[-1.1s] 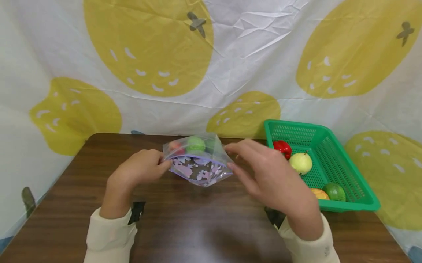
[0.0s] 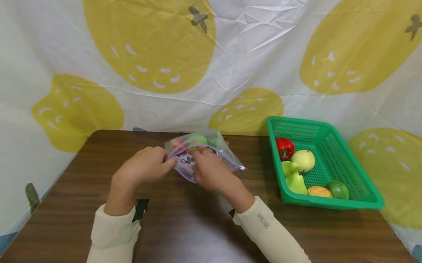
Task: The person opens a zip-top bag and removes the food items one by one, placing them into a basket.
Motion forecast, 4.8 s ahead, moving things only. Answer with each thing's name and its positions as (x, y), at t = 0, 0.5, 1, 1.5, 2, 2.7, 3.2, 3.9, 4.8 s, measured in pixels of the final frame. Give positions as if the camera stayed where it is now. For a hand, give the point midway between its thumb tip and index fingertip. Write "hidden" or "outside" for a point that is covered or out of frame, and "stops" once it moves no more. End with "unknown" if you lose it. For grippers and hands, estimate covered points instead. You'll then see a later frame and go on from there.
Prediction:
clear zip-top bag with purple seal: (200, 152) (201, 154) (203, 154) (204, 152) (205, 153) (205, 152) (204, 151) (198, 147) (195, 145)
light green toy cabbage: (198, 142) (198, 142) (198, 142) (196, 142) (195, 146) (194, 150) (192, 153) (192, 159) (196, 170)
left hand: (168, 162) (171, 163) (174, 167) (176, 169) (175, 169) (172, 166) (167, 163) stops
right hand: (189, 156) (187, 150) (190, 146) (187, 144) (193, 146) (191, 150) (189, 151) (189, 160) (190, 167)

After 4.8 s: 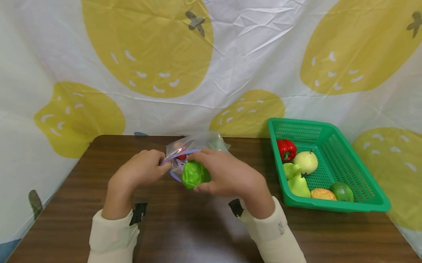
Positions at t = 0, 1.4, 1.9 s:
clear zip-top bag with purple seal: (195, 148) (200, 158) (201, 159)
light green toy cabbage: (195, 175) (264, 157) (296, 114)
right hand: (190, 171) (254, 155) (283, 118)

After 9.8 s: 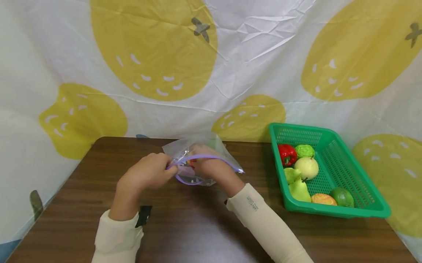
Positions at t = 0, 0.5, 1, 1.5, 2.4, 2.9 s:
red-yellow toy apple: (192, 161) (197, 163) (198, 167) (201, 169) (221, 159) (261, 143)
right hand: (193, 161) (193, 163) (193, 162) (196, 164) (212, 157) (247, 142)

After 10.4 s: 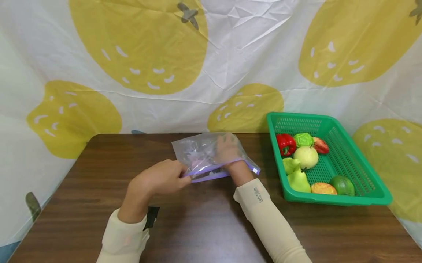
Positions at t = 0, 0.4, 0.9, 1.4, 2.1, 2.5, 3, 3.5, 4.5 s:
clear zip-top bag with purple seal: (210, 156) (211, 156) (213, 156) (212, 153) (213, 148) (210, 147) (195, 148) (193, 153) (199, 154)
dark green toy cucumber: (226, 141) (222, 143) (210, 148) (204, 154) (202, 164) (201, 171) (204, 177) (227, 169) (317, 122)
left hand: (181, 179) (180, 178) (177, 176) (176, 173) (172, 171) (170, 169) (169, 168) stops
right hand: (215, 147) (215, 149) (206, 150) (203, 152) (201, 161) (202, 167) (202, 170) (222, 151) (309, 123)

